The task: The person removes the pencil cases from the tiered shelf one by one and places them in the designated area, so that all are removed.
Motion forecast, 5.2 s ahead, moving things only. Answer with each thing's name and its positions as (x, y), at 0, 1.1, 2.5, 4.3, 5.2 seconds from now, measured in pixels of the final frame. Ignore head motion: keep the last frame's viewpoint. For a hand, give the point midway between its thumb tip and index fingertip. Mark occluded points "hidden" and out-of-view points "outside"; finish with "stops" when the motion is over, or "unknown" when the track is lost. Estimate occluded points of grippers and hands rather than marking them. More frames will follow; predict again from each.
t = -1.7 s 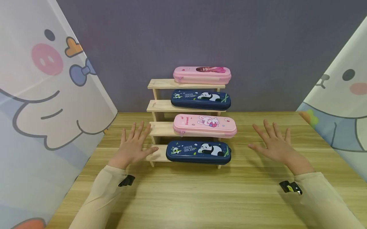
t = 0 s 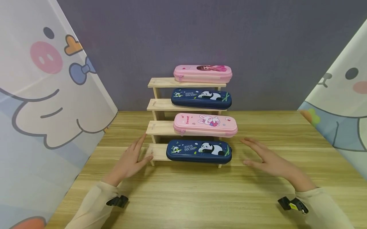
navy panda pencil case: (199, 151) (199, 151) (211, 151) (256, 155) (272, 154)
right hand: (244, 153) (226, 154) (239, 158) (290, 165) (307, 166)

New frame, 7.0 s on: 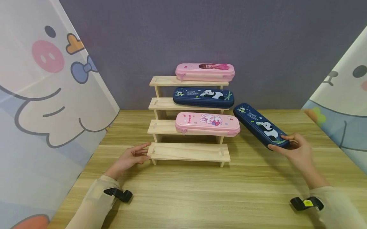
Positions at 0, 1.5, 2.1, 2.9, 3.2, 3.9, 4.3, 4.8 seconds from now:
navy panda pencil case: (261, 125) (247, 117) (244, 120) (244, 120) (245, 121) (244, 121) (245, 121) (242, 115)
right hand: (280, 144) (253, 130) (249, 131) (251, 134) (252, 135) (253, 136) (255, 135) (263, 126)

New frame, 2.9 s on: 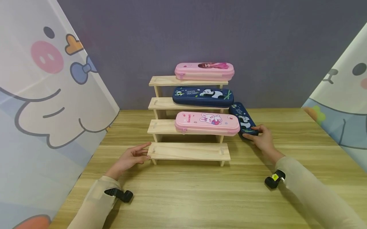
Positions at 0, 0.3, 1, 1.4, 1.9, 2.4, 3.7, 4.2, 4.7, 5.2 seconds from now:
pink bunny pencil case: (207, 123) (207, 123) (207, 123) (207, 123) (207, 123) (207, 123) (207, 123) (207, 123) (208, 124) (218, 123)
right hand: (251, 133) (252, 134) (253, 135) (255, 134) (263, 125) (255, 122) (238, 121) (234, 119) (238, 121) (248, 121)

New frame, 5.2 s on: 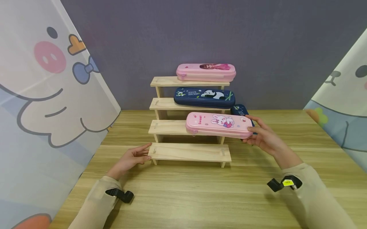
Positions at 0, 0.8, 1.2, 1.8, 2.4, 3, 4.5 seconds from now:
pink bunny pencil case: (219, 124) (242, 126) (252, 126) (268, 125) (275, 125) (274, 120) (267, 115)
right hand: (249, 122) (276, 125) (288, 125) (307, 126) (314, 129) (312, 127) (290, 129)

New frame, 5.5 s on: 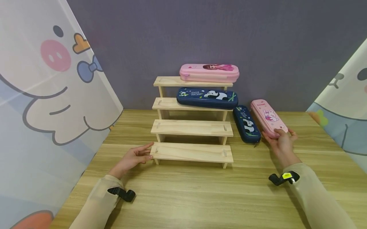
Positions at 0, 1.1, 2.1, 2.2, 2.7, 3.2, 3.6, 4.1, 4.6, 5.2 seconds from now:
pink bunny pencil case: (268, 118) (265, 122) (266, 129) stops
right hand: (285, 129) (282, 134) (283, 129) (280, 127) (264, 118) (247, 110) (240, 103) (231, 100) (232, 100) (237, 103)

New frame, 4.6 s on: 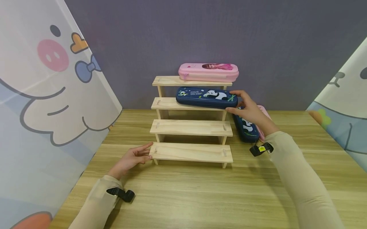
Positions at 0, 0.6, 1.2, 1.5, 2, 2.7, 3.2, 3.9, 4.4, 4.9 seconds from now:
navy panda pencil case: (206, 97) (212, 99) (223, 102) (231, 104) (242, 106) (257, 108) (267, 107) (272, 109) (276, 109) (279, 109)
right hand: (231, 100) (236, 102) (250, 109) (259, 113) (272, 116) (288, 119) (299, 120) (303, 122) stops

